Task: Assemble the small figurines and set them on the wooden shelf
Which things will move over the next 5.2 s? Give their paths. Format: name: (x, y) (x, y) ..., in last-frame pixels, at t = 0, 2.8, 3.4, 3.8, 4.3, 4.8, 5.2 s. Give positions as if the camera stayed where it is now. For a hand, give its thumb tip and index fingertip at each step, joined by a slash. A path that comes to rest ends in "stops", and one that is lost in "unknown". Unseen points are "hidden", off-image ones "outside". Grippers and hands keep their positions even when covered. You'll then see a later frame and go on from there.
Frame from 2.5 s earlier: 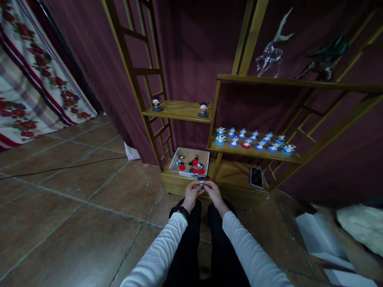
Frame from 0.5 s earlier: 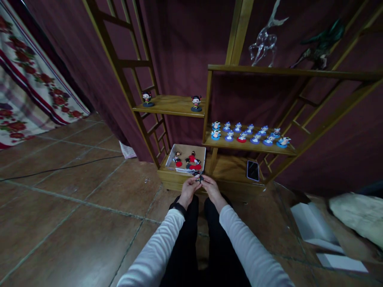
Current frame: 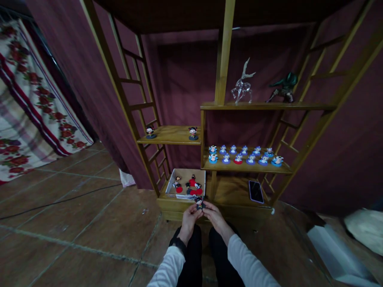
left hand: (203, 212)/(200, 206) (196, 138)/(186, 125) (202, 214)/(198, 202) (204, 211)/(203, 203) (207, 212)/(205, 206) (207, 215)/(206, 207) (208, 216)/(207, 209)
right hand: (204, 210)/(203, 203) (210, 213)/(208, 205) (207, 211)/(205, 203) (205, 210)/(204, 202) (205, 209)/(204, 203) (206, 210)/(207, 208) (205, 211)/(208, 210)

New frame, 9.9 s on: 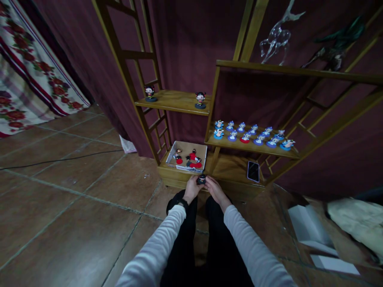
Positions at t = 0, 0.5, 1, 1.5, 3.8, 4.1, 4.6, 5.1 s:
small black-haired figurine: (202, 179) (202, 180) (200, 179) (192, 173) (200, 178) stops
left hand: (204, 186)/(203, 179) (204, 186)/(204, 179) (205, 186)/(204, 180) (192, 180)/(194, 173) unknown

